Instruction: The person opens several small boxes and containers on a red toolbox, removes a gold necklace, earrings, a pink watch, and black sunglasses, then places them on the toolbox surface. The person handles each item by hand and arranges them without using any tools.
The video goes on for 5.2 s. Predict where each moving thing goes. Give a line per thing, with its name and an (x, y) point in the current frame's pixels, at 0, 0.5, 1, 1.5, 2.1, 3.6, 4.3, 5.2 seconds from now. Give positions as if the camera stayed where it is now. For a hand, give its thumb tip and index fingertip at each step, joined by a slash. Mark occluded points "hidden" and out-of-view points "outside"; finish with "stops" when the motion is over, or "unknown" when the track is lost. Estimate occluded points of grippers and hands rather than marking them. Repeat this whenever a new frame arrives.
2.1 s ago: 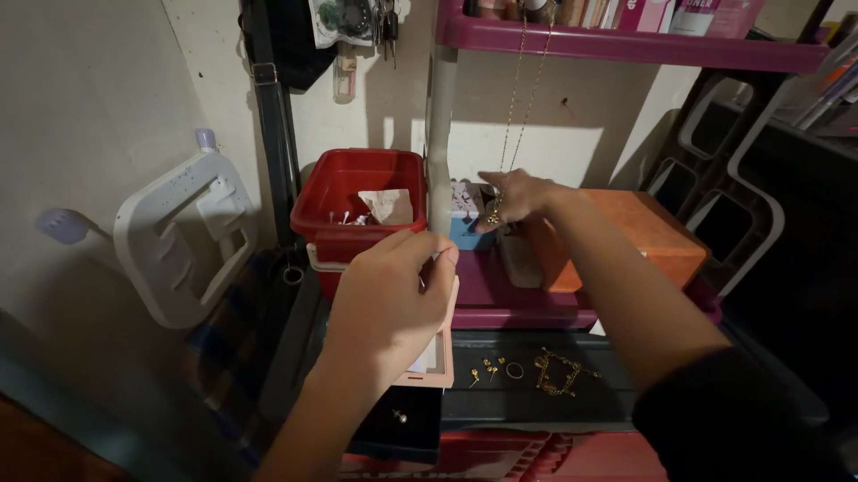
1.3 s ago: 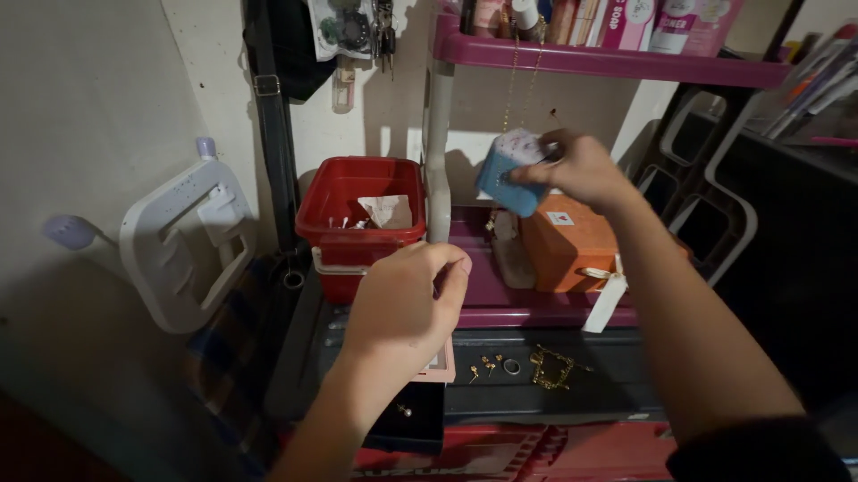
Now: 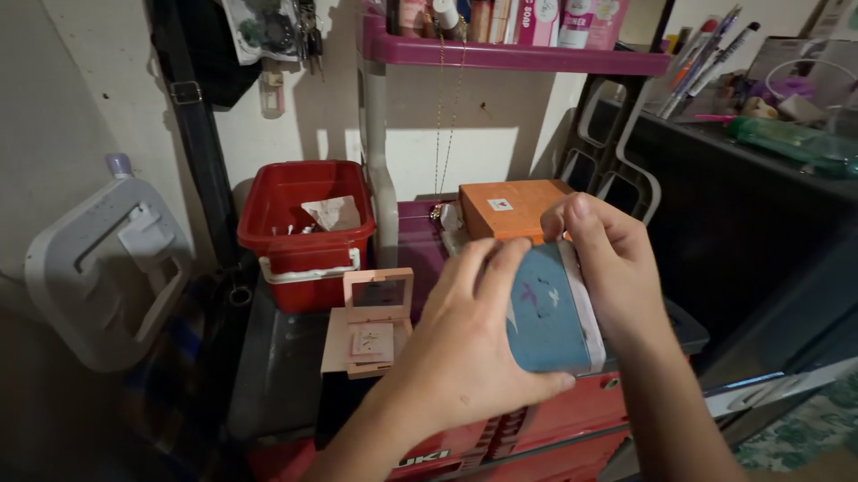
blue square tin: (546, 311) (566, 320) (573, 330) (602, 317) (635, 327) (550, 263) (558, 277) (616, 270)
white patterned tin lid: (582, 303) (596, 318) (598, 322) (635, 322) (645, 341) (671, 230) (605, 302) (647, 334)
pink wristwatch: hidden hidden hidden hidden hidden (547, 258) (551, 268) (610, 259)
orange cardboard watch holder: hidden hidden hidden hidden hidden (514, 253) (518, 265) (573, 259)
left hand: (561, 386)/(520, 240) (568, 388)/(534, 248) (580, 391)/(537, 254) (641, 404)/(521, 243) (565, 296)/(574, 261) (459, 249)/(524, 241) (461, 262)/(529, 250) (520, 252)/(576, 243)
right hand: (576, 201)/(553, 241) (583, 204)/(568, 254) (588, 215)/(575, 257) (623, 204)/(607, 254) (615, 224)/(626, 272) (766, 132)/(722, 175) (589, 311)/(621, 314) (641, 328)/(643, 223)

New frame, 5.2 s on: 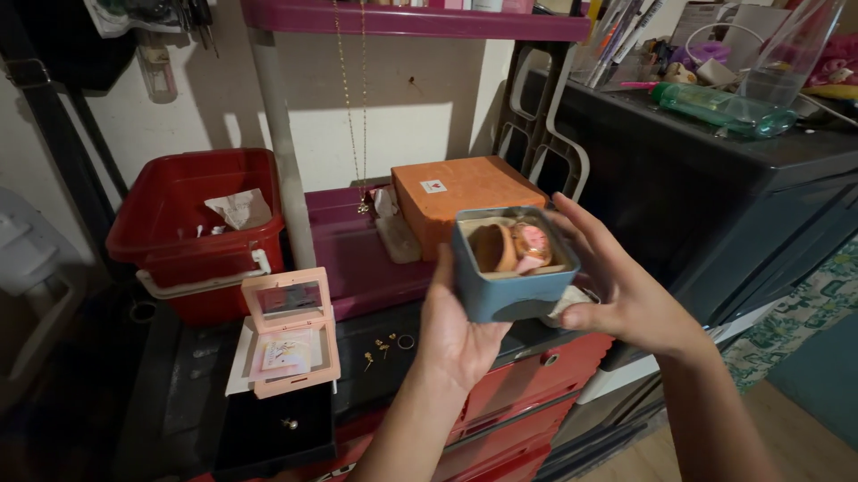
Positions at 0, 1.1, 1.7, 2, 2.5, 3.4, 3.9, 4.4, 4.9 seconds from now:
blue square tin: (512, 266) (584, 276) (587, 274) (587, 273) (596, 267) stops
pink wristwatch: (531, 244) (578, 253) (571, 250) (577, 233) (585, 194) (581, 196) (502, 291) (490, 321) (496, 311)
orange cardboard watch holder: (495, 246) (552, 254) (549, 253) (561, 221) (558, 191) (546, 186) (486, 183) (468, 204) (485, 210)
left hand: (443, 243)/(499, 228) (542, 261)/(518, 237) (572, 278)/(517, 238) (569, 266)/(526, 235) (559, 204)/(555, 198) (535, 199)/(527, 196) (460, 180)/(458, 180) (443, 205)/(445, 205) (459, 211)/(463, 207)
right hand: (560, 314)/(561, 204) (582, 266)/(570, 243) (574, 263)/(568, 243) (589, 229)/(571, 204) (570, 216)/(559, 170) (551, 212)/(570, 172) (509, 321)/(476, 270) (500, 329)/(480, 326) (533, 274)/(493, 256)

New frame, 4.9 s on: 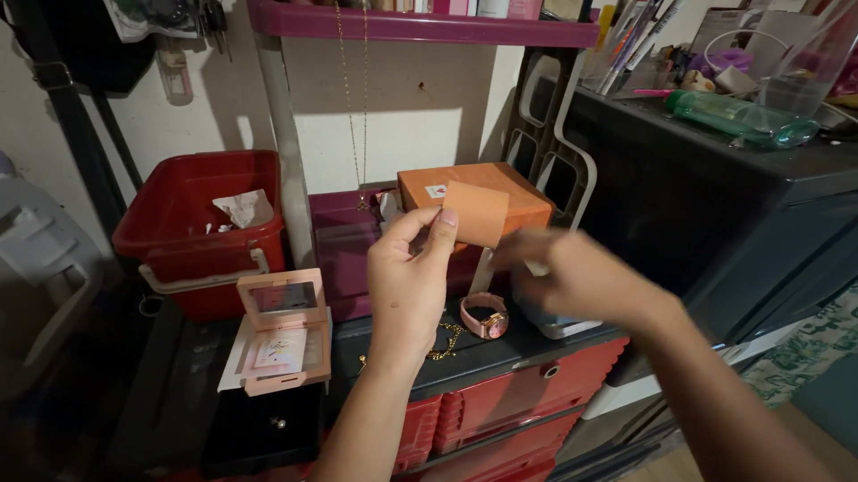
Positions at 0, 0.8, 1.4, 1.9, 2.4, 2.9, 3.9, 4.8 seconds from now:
blue square tin: (543, 308) (571, 283) (577, 295) (573, 289) (531, 239) (560, 260) (569, 271) (387, 266)
white patterned tin lid: (572, 325) (572, 325) (572, 325) (572, 325) (572, 325) (572, 325) (578, 314) (403, 305)
orange cardboard watch holder: (476, 213) (574, 232) hidden hidden (519, 227) (554, 248) (565, 258) (380, 246)
left hand: (449, 214)/(456, 209) (559, 293)/(518, 227) (573, 309)/(518, 223) (574, 299)/(524, 222) (538, 267)/(493, 212) (551, 294)/(498, 217) (554, 323)/(514, 247) (393, 330)/(334, 254)
right hand: (527, 280)/(487, 260) (577, 235)/(559, 196) (551, 256)/(569, 255) (546, 252)/(577, 245) (561, 240)/(558, 211) (600, 277)/(598, 248) (589, 308)/(599, 234) (416, 300)/(393, 230)

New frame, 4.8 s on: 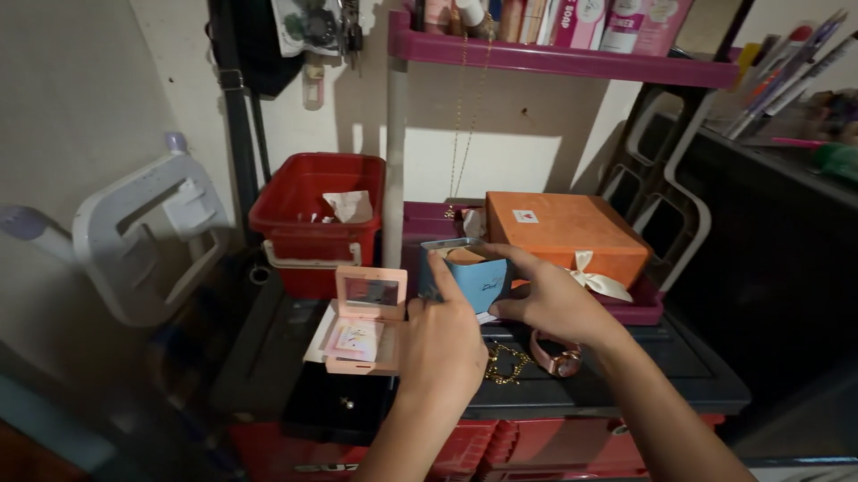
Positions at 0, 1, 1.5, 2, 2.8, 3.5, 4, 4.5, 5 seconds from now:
blue square tin: (468, 276) (445, 249) (438, 226) (435, 233) stops
white patterned tin lid: (480, 316) hidden hidden hidden (433, 263) stops
orange cardboard watch holder: (464, 256) (435, 232) (438, 224) (441, 215) stops
left hand: (466, 338)/(424, 255) (419, 233)/(402, 218) (432, 238)/(419, 223) (518, 252)/(500, 256) (566, 326)/(572, 312) (543, 283)/(539, 286) (565, 249)/(555, 220) (561, 272)/(550, 252) (531, 282)/(531, 261)
right hand: (493, 314)/(481, 242) (448, 287)/(447, 229) (447, 249)/(450, 212) (554, 248)/(555, 239) (602, 291)/(615, 279) (637, 293)/(645, 293) (693, 310)/(700, 310) (584, 276)/(590, 267) (592, 259)/(591, 265)

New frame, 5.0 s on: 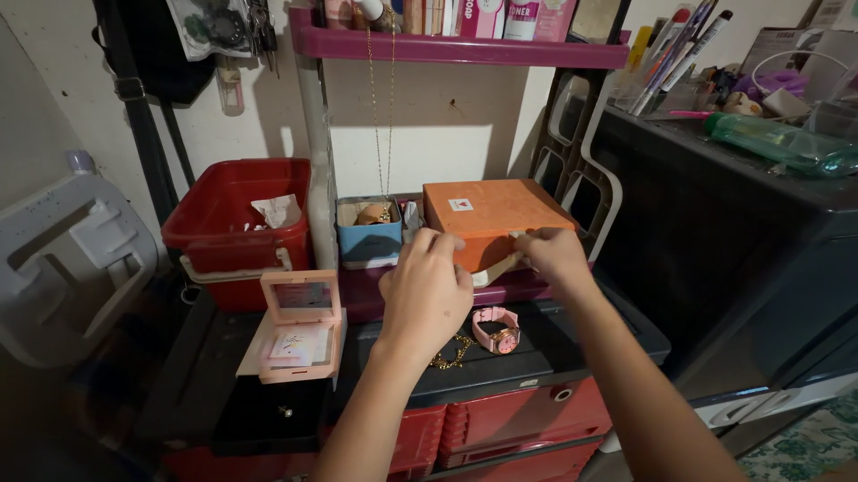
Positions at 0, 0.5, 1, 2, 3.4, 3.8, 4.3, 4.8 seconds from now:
orange gift box with ribbon: (496, 220) (496, 220) (496, 220) (498, 221) (498, 221) (497, 210) (484, 191) (482, 193)
left hand: (457, 270)/(457, 248) (455, 285)/(455, 263) (445, 259)/(434, 246) (457, 244)/(441, 249) (441, 205)/(449, 225) (449, 216)/(451, 226) (444, 213)/(448, 221) (443, 212)/(450, 220)
right hand: (521, 240)/(522, 246) (578, 198)/(572, 196) (615, 208)/(616, 205) (608, 218)/(612, 179) (551, 215)/(547, 198) (556, 152)/(544, 144) (519, 96)/(518, 78) (486, 121)/(501, 82)

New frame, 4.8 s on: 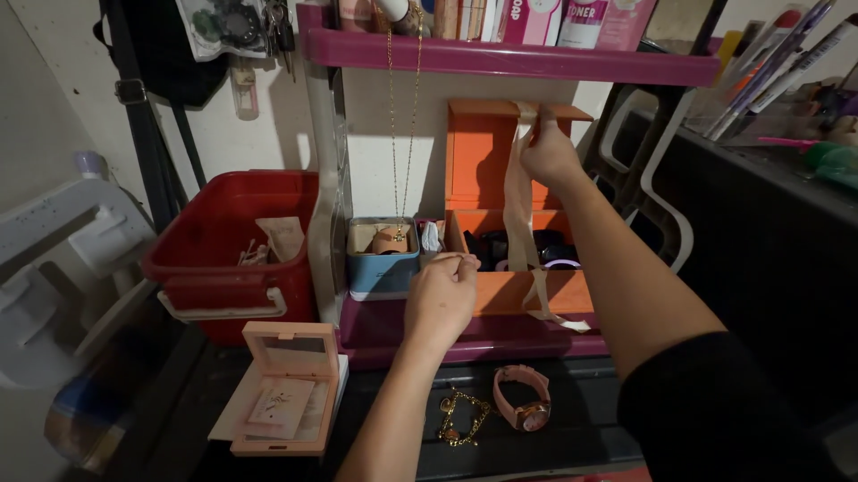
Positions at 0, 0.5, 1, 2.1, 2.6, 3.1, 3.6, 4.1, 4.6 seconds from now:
black sunglasses: (512, 246) (512, 246) (512, 246) (530, 243) (547, 218) (571, 268) (526, 303) (524, 329) (535, 337)
left hand: (469, 257)/(476, 264) (470, 261)/(476, 267) (469, 264)/(475, 271) (466, 265)/(474, 273) (466, 264)/(474, 273) (464, 231)/(485, 234) (494, 283)/(478, 273) (479, 286)/(461, 269) (482, 292)/(462, 271)
right hand: (527, 145)/(549, 101) (501, 169)/(488, 141) (553, 207)/(536, 192) (553, 243)/(545, 235) (566, 215)/(559, 207) (610, 265)/(603, 246) (581, 327)/(573, 306) (576, 320)/(587, 278) (612, 289)/(615, 275)

